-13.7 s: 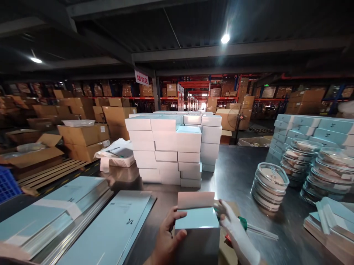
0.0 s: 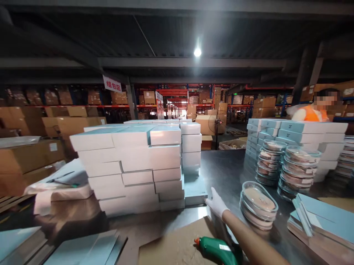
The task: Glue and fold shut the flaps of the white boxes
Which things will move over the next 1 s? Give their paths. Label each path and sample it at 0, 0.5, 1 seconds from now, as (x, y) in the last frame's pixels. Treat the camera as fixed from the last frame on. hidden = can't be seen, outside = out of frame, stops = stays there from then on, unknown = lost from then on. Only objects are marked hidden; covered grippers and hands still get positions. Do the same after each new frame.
white and light blue box: (195, 190) (196, 203) (196, 203)
white and light blue carton blank: (83, 252) (143, 240) (180, 250)

